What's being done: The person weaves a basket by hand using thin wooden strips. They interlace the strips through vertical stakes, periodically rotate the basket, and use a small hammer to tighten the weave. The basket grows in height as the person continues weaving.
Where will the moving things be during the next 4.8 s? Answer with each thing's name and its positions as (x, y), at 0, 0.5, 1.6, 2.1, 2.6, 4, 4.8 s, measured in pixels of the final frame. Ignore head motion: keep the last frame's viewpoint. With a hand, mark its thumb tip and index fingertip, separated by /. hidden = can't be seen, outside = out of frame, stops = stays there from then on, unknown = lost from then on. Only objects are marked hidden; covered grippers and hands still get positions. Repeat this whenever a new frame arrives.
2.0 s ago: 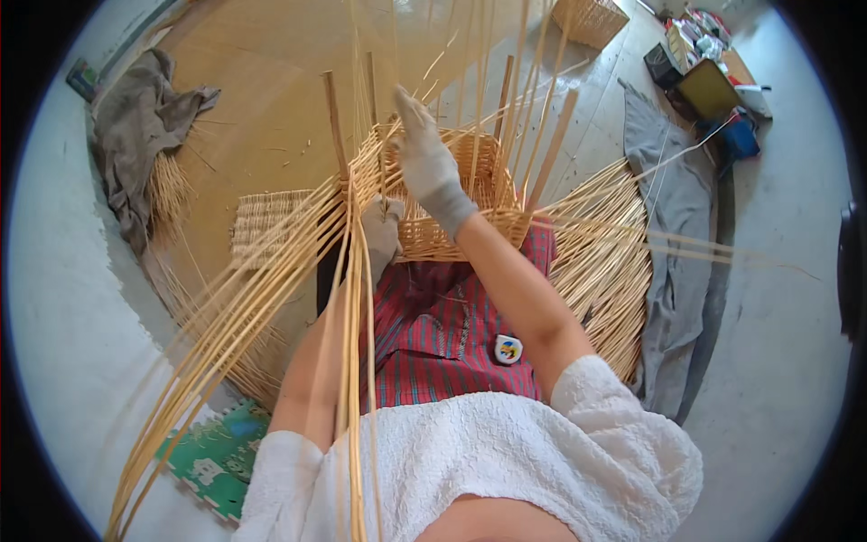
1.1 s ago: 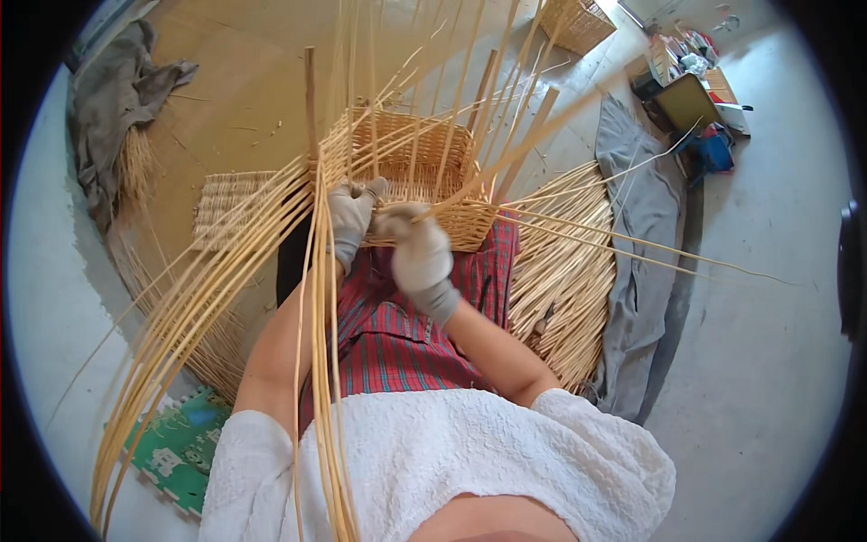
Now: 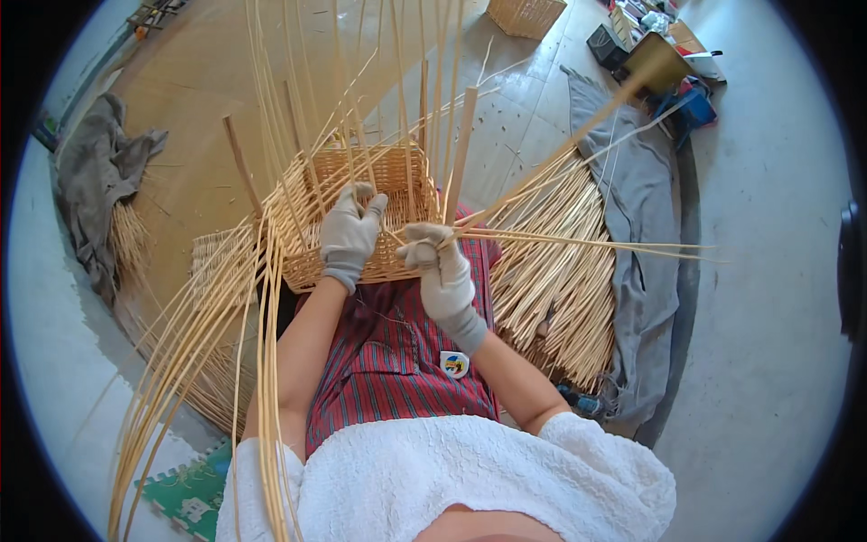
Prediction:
partly woven wicker basket: (358, 217) (364, 219) (357, 213) (326, 200) (338, 199) (356, 204) (371, 199)
left hand: (379, 207)/(360, 189) (426, 212)/(419, 216) (282, 283)/(276, 284) (267, 289)/(233, 238) (307, 263)/(287, 247) (355, 226)/(355, 233) (333, 193)/(322, 175)
right hand: (436, 227)/(435, 212) (458, 137)/(469, 93) (447, 222)/(449, 211) (322, 395)/(330, 382) (396, 218)/(394, 207) (425, 232)/(433, 224) (458, 206)/(458, 204)

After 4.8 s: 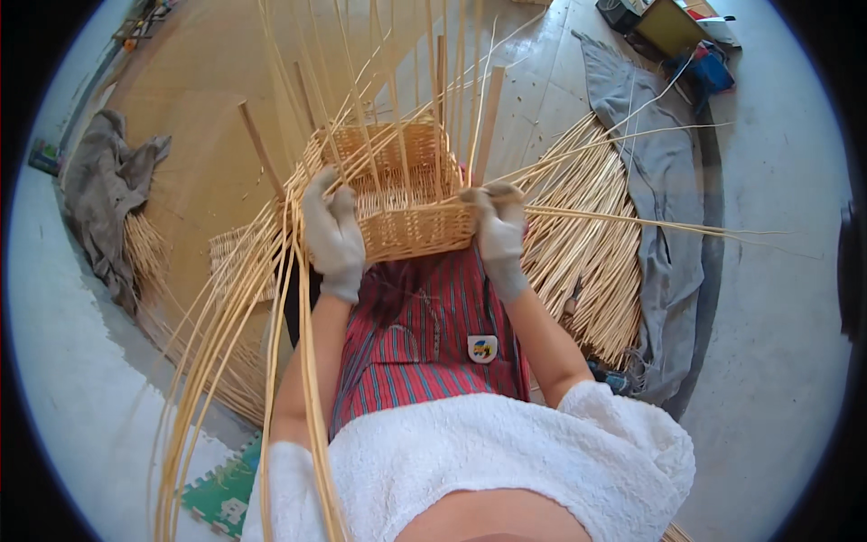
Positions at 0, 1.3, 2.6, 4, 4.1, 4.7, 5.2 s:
left hand: (344, 188)/(330, 169) (317, 261)/(293, 236) (319, 260)/(305, 242) (394, 197)/(391, 208) (395, 196)/(393, 208) (444, 181)/(432, 186) (443, 201)/(427, 180)
right hand: (479, 189)/(479, 186) (301, 158)/(366, 161) (424, 194)/(422, 193) (417, 140)/(415, 116) (421, 137)/(417, 113) (480, 119)/(492, 80) (511, 161)/(524, 148)

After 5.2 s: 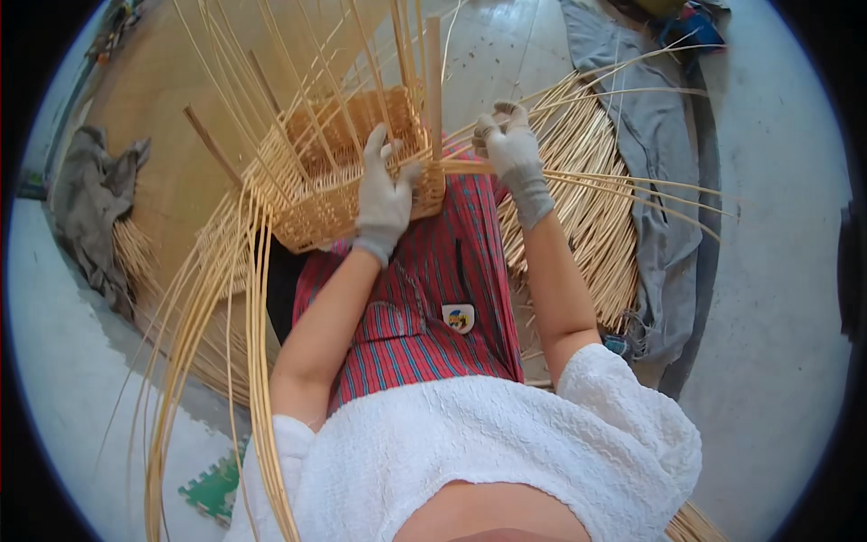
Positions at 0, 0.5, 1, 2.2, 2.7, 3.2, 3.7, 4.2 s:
left hand: (412, 164)/(395, 144) (430, 191)/(413, 136) (434, 176)/(430, 137) (310, 240)/(305, 231) (286, 284)/(265, 259) (209, 285)/(219, 256) (308, 207)/(289, 196) (309, 204)/(292, 198)
right hand: (484, 118)/(498, 105) (543, 104)/(543, 92) (362, 229)/(339, 208) (442, 135)/(456, 126) (305, 389)/(281, 367) (393, 133)/(376, 168) (395, 159)/(390, 150) (252, 133)/(253, 118)

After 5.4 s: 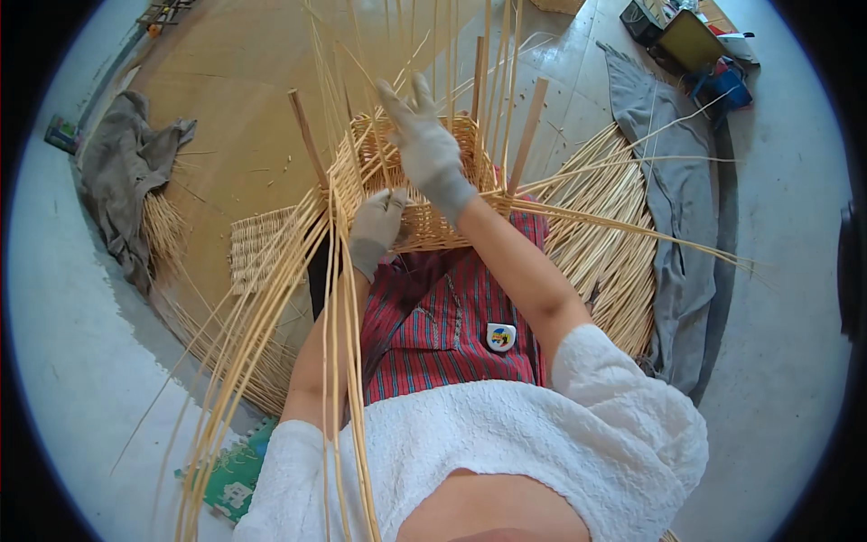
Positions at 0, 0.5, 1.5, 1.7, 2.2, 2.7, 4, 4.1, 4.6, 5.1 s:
left hand: (401, 194)/(405, 205) (410, 179)/(390, 171) (372, 233)/(350, 221) (329, 236)/(311, 230) (320, 265)/(315, 254) (372, 220)/(361, 198) (431, 181)/(430, 199) (431, 183)/(428, 197) (475, 178)/(470, 182) (488, 209)/(463, 176)
right hand: (412, 140)/(406, 127) (474, 190)/(469, 186) (459, 215)/(473, 171) (374, 294)/(365, 280) (355, 269)/(325, 257) (452, 179)/(460, 173) (443, 120)/(442, 88) (479, 145)/(490, 117) (523, 128)/(526, 95) (478, 221)/(474, 193)

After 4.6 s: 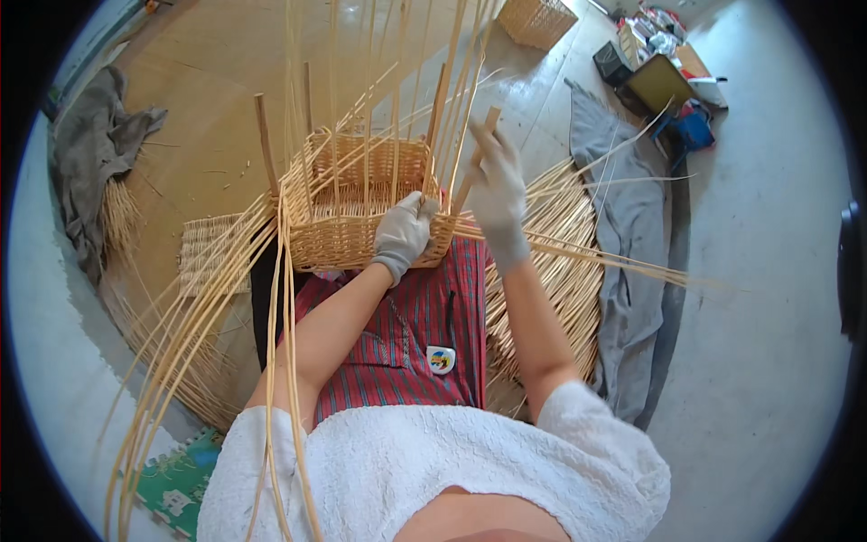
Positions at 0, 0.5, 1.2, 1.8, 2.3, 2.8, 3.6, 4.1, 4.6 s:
partly woven wicker basket: (366, 201) (364, 204) (364, 198) (346, 214) (352, 201) (358, 196) (362, 199) stops
left hand: (429, 201)/(425, 205) (438, 233)/(418, 198) (478, 169)/(476, 139) (292, 275)/(284, 260) (233, 267)/(250, 245) (318, 219)/(303, 199) (318, 223)/(306, 212) (351, 219)/(344, 214) (351, 197)/(352, 215)
right hand: (482, 157)/(490, 125) (426, 244)/(426, 215) (451, 196)/(461, 195) (315, 315)/(301, 296) (392, 228)/(382, 231) (419, 209)/(414, 204) (400, 202)/(391, 199) (421, 213)/(427, 204) (414, 258)/(413, 231)

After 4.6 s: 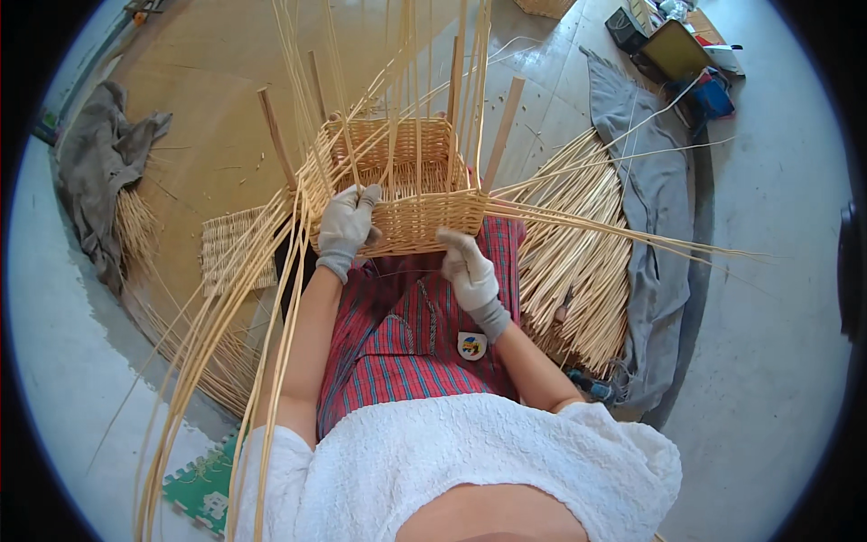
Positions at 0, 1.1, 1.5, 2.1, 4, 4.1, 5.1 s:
left hand: (374, 182)/(377, 200) (434, 182)/(429, 189) (422, 197)/(422, 177) (319, 245)/(296, 229) (369, 182)/(353, 186) (372, 180)/(360, 178) (446, 160)/(439, 152)
right hand: (445, 241)/(442, 213) (451, 121)/(453, 83) (476, 209)/(473, 177) (316, 134)/(372, 138) (437, 179)/(433, 171) (456, 184)/(461, 176) (527, 180)/(533, 169)

